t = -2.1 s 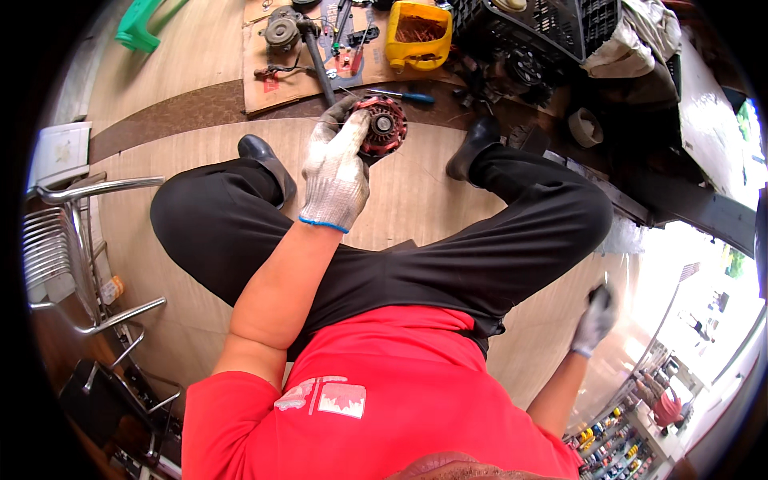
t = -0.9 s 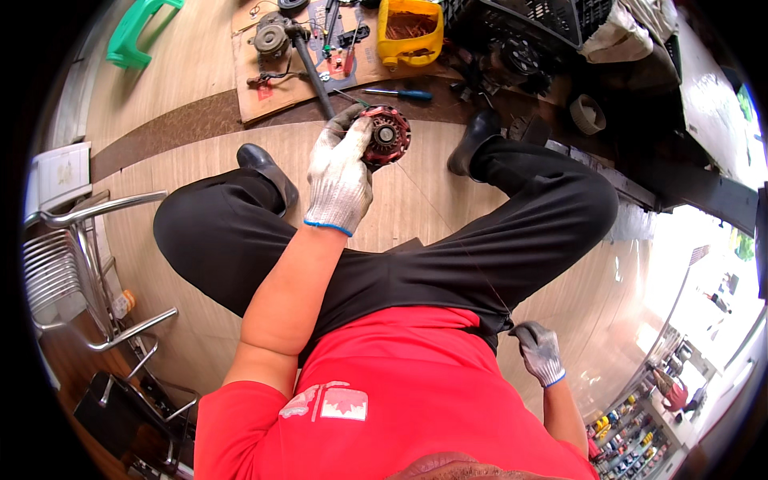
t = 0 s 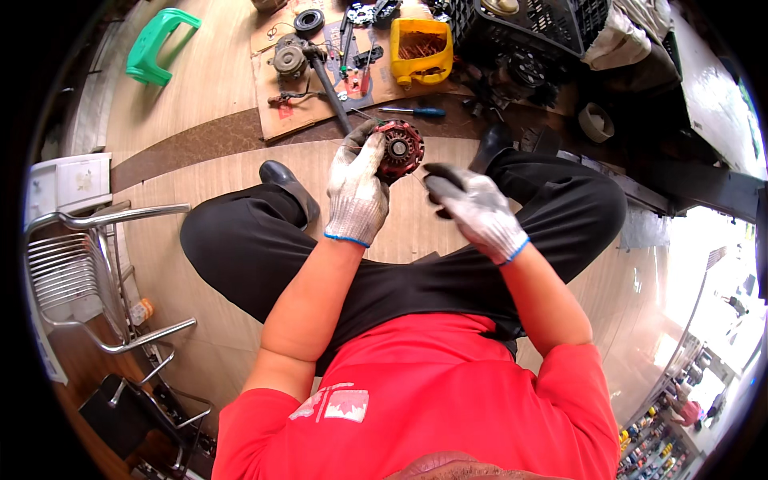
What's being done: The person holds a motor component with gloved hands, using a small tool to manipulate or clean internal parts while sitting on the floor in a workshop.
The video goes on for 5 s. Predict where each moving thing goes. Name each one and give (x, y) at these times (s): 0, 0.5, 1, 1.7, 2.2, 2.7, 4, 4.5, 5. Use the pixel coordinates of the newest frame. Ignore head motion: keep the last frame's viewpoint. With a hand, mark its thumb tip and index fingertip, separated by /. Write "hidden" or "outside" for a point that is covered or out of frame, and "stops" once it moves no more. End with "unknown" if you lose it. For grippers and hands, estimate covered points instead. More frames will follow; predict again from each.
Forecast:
red round motor with shaft: (396, 150) (393, 151) (401, 160) (366, 140) (384, 154) (373, 154) (385, 158) stops
thin copper wire: (421, 179) (409, 181) (452, 161) (458, 208) hidden hidden (441, 232) (409, 170) (407, 195)
left hand: (374, 137)/(378, 123) (368, 141)/(372, 130) (381, 146)/(382, 133) (335, 132)/(354, 121) (360, 130)/(382, 123) (350, 137)/(373, 128) (353, 139)/(370, 131) (354, 137)/(369, 126) (362, 143)/(366, 131)
right hand: (437, 182)/(434, 177) (414, 189)/(418, 186) (482, 164)/(487, 158) (527, 271)/(526, 263) (526, 403)/(527, 403) (570, 363)/(566, 362) (483, 304)/(481, 278) (407, 176)/(406, 177) (422, 212)/(426, 201)

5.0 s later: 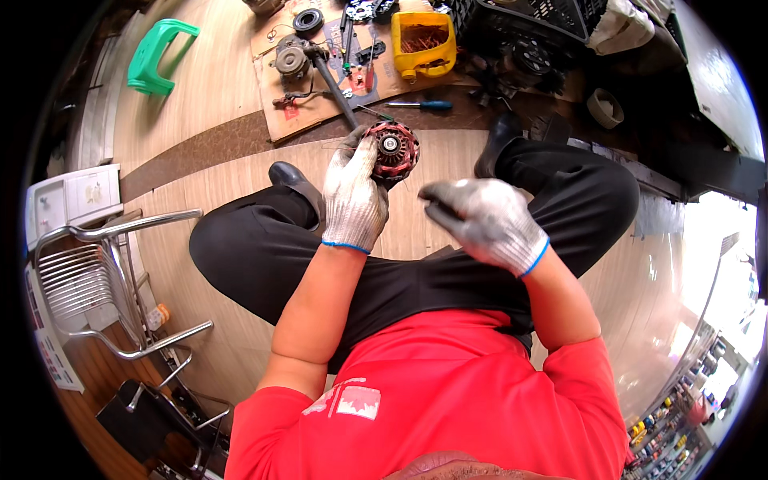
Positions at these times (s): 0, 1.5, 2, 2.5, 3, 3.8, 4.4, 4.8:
red round motor with shaft: (391, 151) (395, 146) (402, 147) (414, 154) (399, 144) (402, 157) (380, 140) (380, 138)
thin copper wire: (414, 190) (472, 236) (507, 282) (448, 198) (465, 211) (443, 164) (416, 210) (482, 213)
left hand: (366, 140)/(370, 128) (369, 138)/(369, 124) (379, 137)/(380, 121) (389, 143)/(386, 129) (375, 136)/(376, 120) (374, 140)/(378, 127) (353, 135)/(358, 121) (349, 134)/(363, 119)
right hand: (430, 206)/(434, 195) (549, 403)/(553, 404) (597, 197)/(603, 170) (479, 238)/(467, 227) (528, 303)/(527, 268) (459, 147)/(464, 145) (442, 274)/(444, 263) (548, 301)/(545, 294)

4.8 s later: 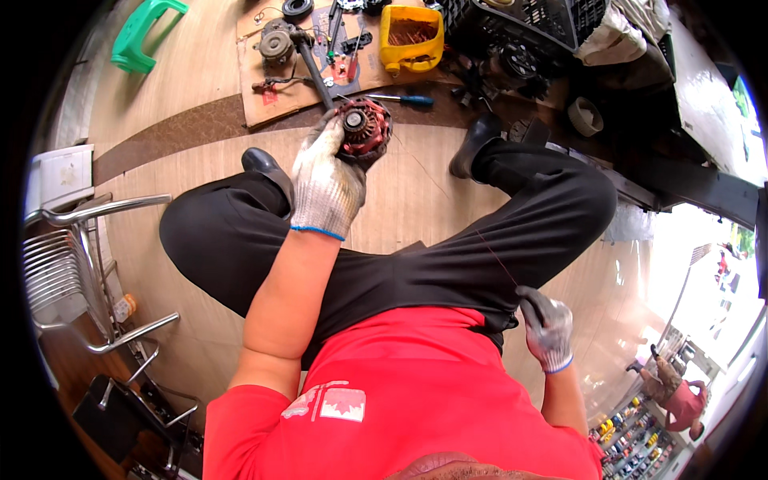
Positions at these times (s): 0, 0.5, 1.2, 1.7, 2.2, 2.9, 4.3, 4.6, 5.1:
red round motor with shaft: (362, 128) (380, 144) (375, 141) (376, 135) (373, 137) (378, 141) (385, 134) (382, 127) (381, 127)
thin copper wire: (458, 210) (458, 273) (398, 163) (427, 209) (397, 161) (415, 145) (464, 237) (454, 218) hidden
left hand: (331, 122)/(346, 107) (351, 131)/(362, 119) (348, 127)/(353, 116) (343, 120)/(352, 111) (342, 118)/(356, 108) (354, 123)/(361, 112) (360, 126)/(360, 109) (364, 122)/(361, 101) (365, 122)/(360, 98)
right hand: (522, 300)/(520, 293) (548, 350)/(545, 351) (409, 171)/(399, 170) (467, 283)/(459, 273) (401, 171)/(403, 153) (432, 148)/(430, 142) (527, 333)/(523, 329) (510, 402)/(514, 404) (608, 238)/(606, 223)

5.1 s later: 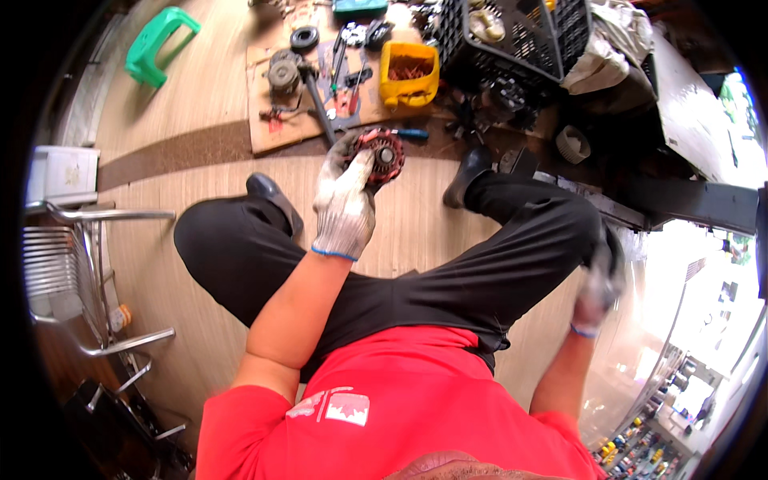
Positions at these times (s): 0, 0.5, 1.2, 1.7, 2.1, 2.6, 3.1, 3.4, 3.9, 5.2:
red round motor with shaft: (380, 157) (386, 168) (391, 163) (379, 163) (380, 164) (378, 169) (371, 163) (369, 154) (338, 127) (359, 153)
thin copper wire: hidden hidden hidden (387, 190) (385, 193) (405, 186) (410, 204) (434, 243) hidden hidden
left hand: (366, 153)/(362, 131) (373, 162)/(369, 144) (377, 156)/(373, 142) (366, 155)/(367, 140) (364, 157)/(363, 144) (358, 158)/(362, 145) (354, 155)/(354, 143) (346, 145)/(352, 133) (324, 118)/(338, 107) (342, 140)/(356, 131)
right hand: (594, 253)/(590, 240) (404, 194)/(401, 199) (408, 209)/(408, 194) (389, 202)/(395, 200) (387, 204)/(394, 205) (413, 192)/(419, 195) (441, 240)/(445, 233) (480, 318)/(480, 311) (506, 452)/(506, 453) (401, 188)/(405, 187)

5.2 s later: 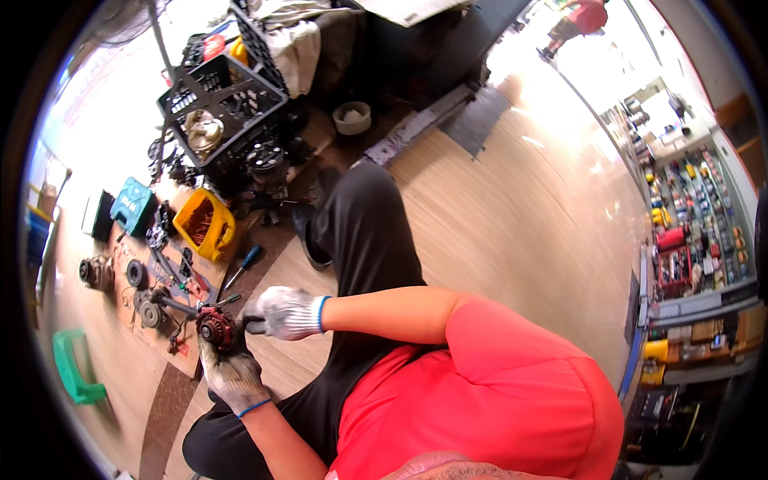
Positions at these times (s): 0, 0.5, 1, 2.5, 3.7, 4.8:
red round motor with shaft: (217, 329) (231, 323) (222, 324) (235, 323) (229, 327) (239, 328)
thin copper wire: hidden hidden (265, 346) hidden (325, 310) hidden
left hand: (200, 336)/(202, 318) (213, 331)/(210, 314) (209, 336)/(202, 324) (211, 331)/(215, 316) (202, 334)/(208, 319) (214, 332)/(219, 314)
right hand: (248, 329)/(254, 321) (260, 289)/(263, 289) (283, 350)/(285, 343) (496, 245)/(497, 240) (413, 320)/(402, 319) (266, 332)/(264, 320)

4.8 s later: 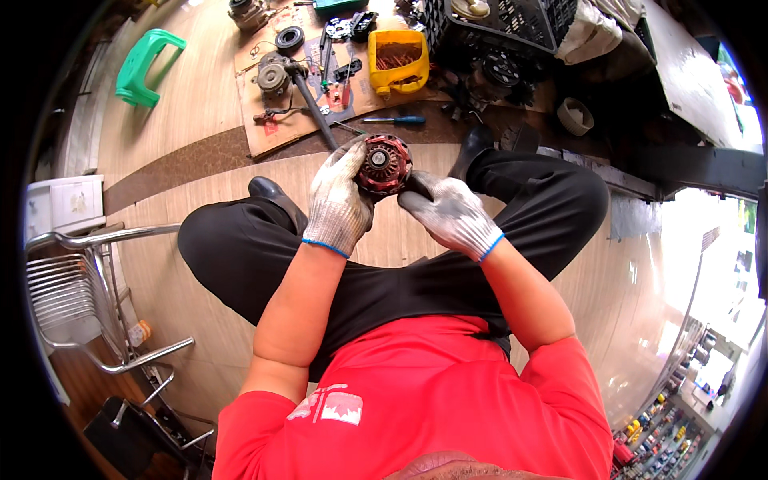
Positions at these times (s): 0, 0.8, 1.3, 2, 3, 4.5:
red round motor with shaft: (383, 164) (380, 156) (386, 168) (353, 144) (377, 149) (365, 153)
thin copper wire: hidden (395, 199) (442, 166) (409, 213) (410, 168) (394, 148)
left hand: (356, 144)/(376, 135) (357, 147)/(364, 135) (363, 148)/(376, 140) (325, 137)/(341, 125) (350, 141)/(361, 125) (336, 139)/(350, 127)
right hand: (407, 194)/(407, 181) (405, 224)/(416, 220) (479, 158)/(485, 152) (451, 280)/(451, 270) (483, 180)/(476, 165) (399, 154)/(393, 151)

